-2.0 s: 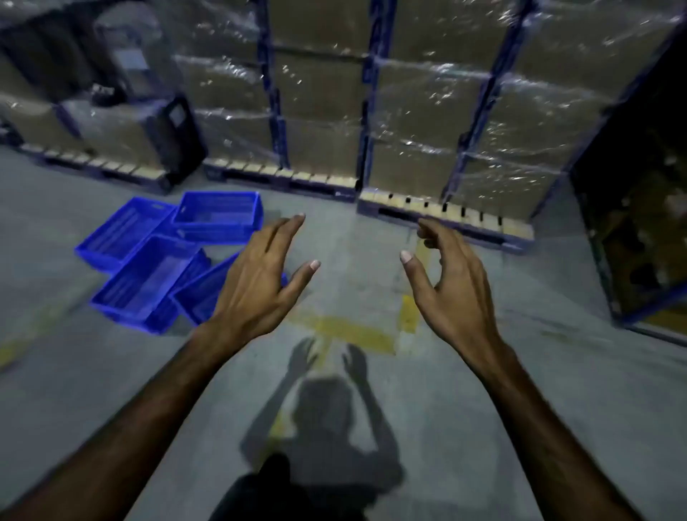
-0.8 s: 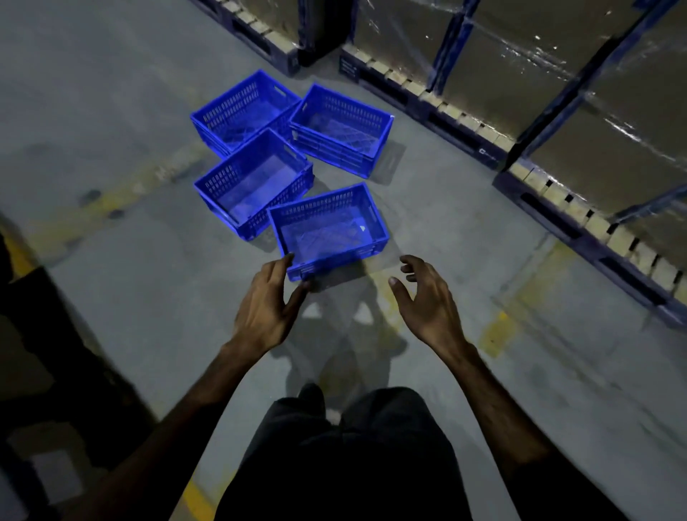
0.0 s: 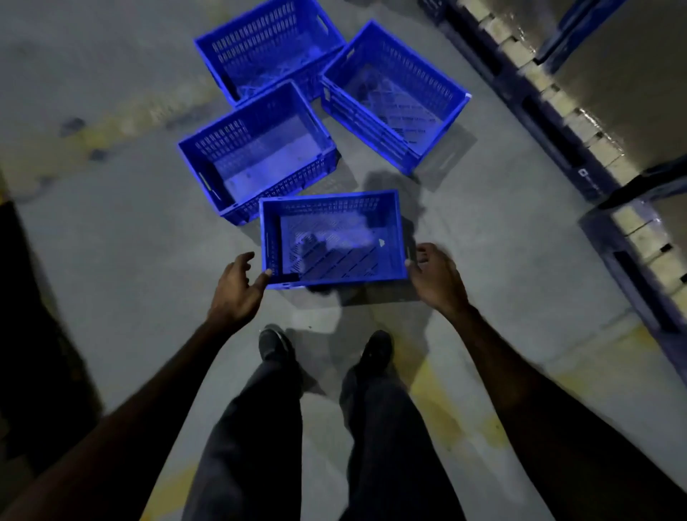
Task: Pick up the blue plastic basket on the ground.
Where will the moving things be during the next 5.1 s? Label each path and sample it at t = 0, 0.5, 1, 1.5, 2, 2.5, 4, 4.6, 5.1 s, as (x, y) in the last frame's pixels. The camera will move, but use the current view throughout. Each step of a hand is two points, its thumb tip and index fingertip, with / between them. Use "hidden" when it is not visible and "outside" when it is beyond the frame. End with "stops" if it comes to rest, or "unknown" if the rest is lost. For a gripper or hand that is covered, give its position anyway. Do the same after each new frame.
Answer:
blue plastic basket with lattice bottom: (333, 240) (332, 240) (334, 241) (357, 250) (418, 331) outside outside outside outside
left hand: (269, 269)/(251, 254) (270, 242)/(255, 240) unknown
right hand: (407, 260)/(414, 251) (393, 245)/(403, 240) (400, 253)/(402, 243) (466, 290)/(469, 280) (564, 514)/(575, 496) outside outside outside outside

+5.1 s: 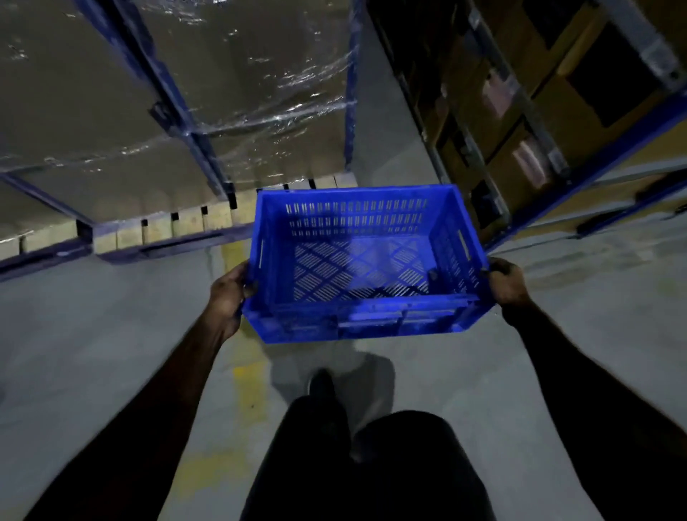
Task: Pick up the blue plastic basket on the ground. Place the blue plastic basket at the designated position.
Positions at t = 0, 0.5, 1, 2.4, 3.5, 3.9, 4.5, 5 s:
blue plastic basket with lattice bottom: (365, 263) (358, 252) (349, 260) (347, 259) stops
left hand: (255, 292)/(261, 261) (290, 294)/(292, 270) (296, 295)/(294, 278) (300, 291)/(293, 278) (297, 287)/(292, 277) (317, 293)/(297, 277) (363, 352)/(325, 328) (304, 477)/(247, 449)
right hand: (481, 278)/(475, 268) (439, 262)/(434, 259) (415, 268)/(412, 264) (406, 263)/(403, 260) (407, 263)/(405, 259) (404, 278)/(414, 268) (448, 320)/(458, 300) (412, 401)/(418, 360)

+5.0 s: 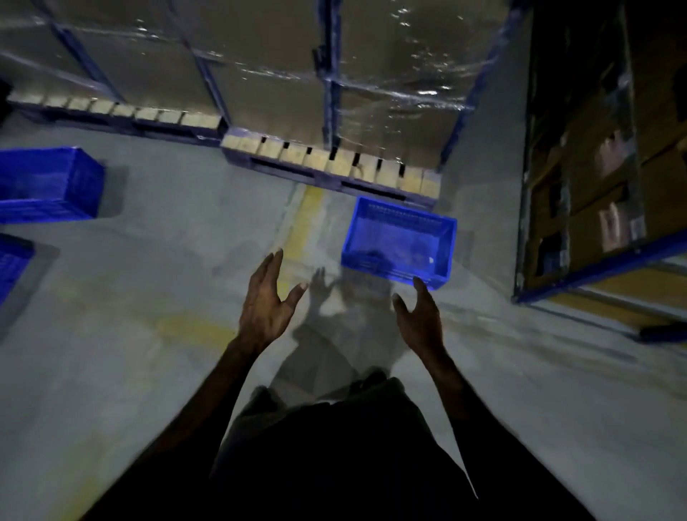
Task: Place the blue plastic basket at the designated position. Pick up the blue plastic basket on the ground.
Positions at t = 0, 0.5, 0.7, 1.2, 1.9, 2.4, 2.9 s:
left hand: (303, 282)/(278, 250) (29, 351)/outside outside outside outside outside outside
right hand: (395, 298)/(415, 280) (179, 291)/(201, 261) (89, 298)/(110, 265) outside outside outside outside

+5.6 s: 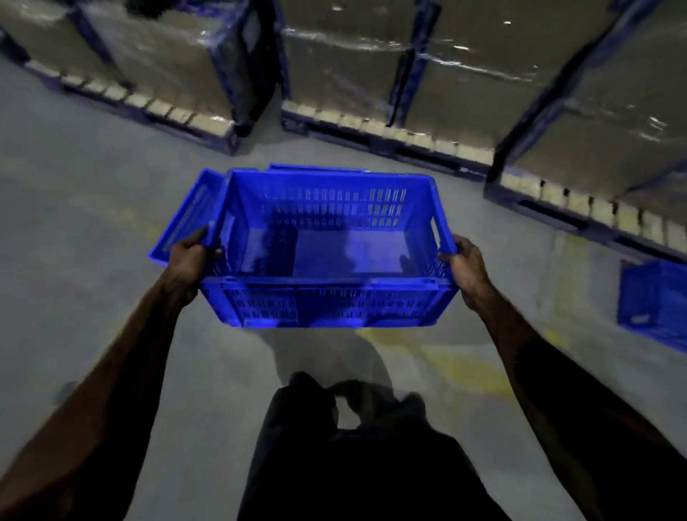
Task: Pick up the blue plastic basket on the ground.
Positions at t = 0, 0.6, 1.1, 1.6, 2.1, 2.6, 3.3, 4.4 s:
blue plastic basket with solid bottom: (331, 248) (570, 308) outside outside outside outside outside outside
left hand: (215, 256)/(217, 239) (484, 253)/(502, 229) outside outside outside outside outside outside
right hand: (441, 257)/(440, 240) outside outside outside outside outside outside outside

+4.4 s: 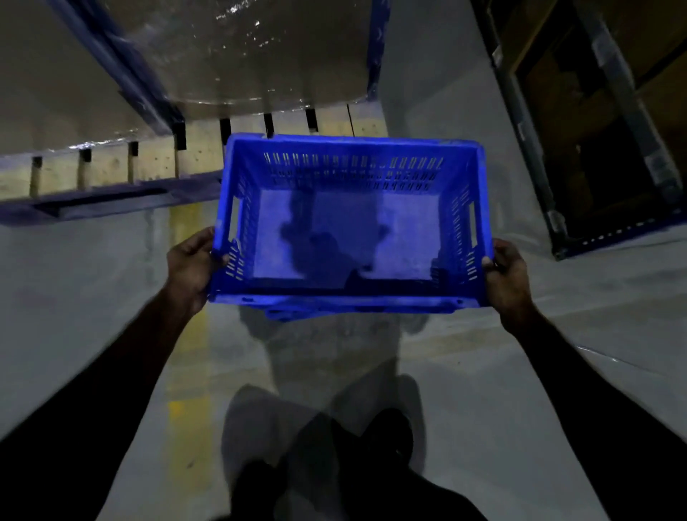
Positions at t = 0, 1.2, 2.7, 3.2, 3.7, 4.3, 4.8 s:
blue plastic basket with solid bottom: (350, 223) (350, 255) (357, 245) (365, 245) stops
left hand: (226, 263)/(222, 235) (248, 310)/(244, 293) (262, 317)/(261, 317) (267, 315)/(267, 310) (268, 318)/(263, 322) (268, 317)/(264, 320) (266, 315)/(265, 312)
right hand: (485, 258)/(482, 241) (448, 318)/(454, 303) (466, 281)/(466, 281) (471, 285)/(471, 286) (467, 285)/(470, 284) (471, 279)/(473, 281) (463, 280)/(472, 280)

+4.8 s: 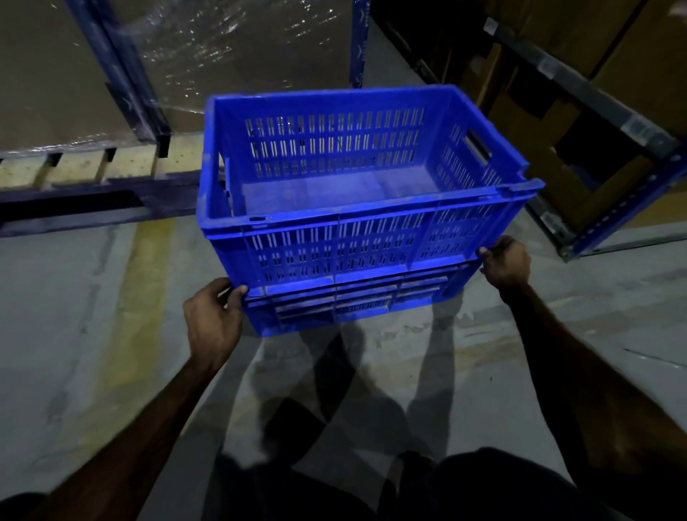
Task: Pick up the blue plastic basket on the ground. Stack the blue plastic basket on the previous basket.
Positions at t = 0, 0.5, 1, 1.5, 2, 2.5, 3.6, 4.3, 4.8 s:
left hand: (239, 285)/(238, 284) (244, 285)/(243, 291) (249, 286)/(242, 286) (196, 181)/(211, 189) (218, 196)/(228, 192) (229, 185)/(194, 170) (281, 144)/(267, 89) (294, 148)/(297, 100) (55, 149)/(125, 122)
right hand: (478, 248)/(488, 247) (480, 251)/(491, 248) (477, 251)/(482, 254) (520, 178)/(534, 188) (511, 177)/(518, 190) (487, 178)/(542, 173) (342, 223)/(355, 189) (345, 237)/(361, 184) (506, 177)/(511, 135)

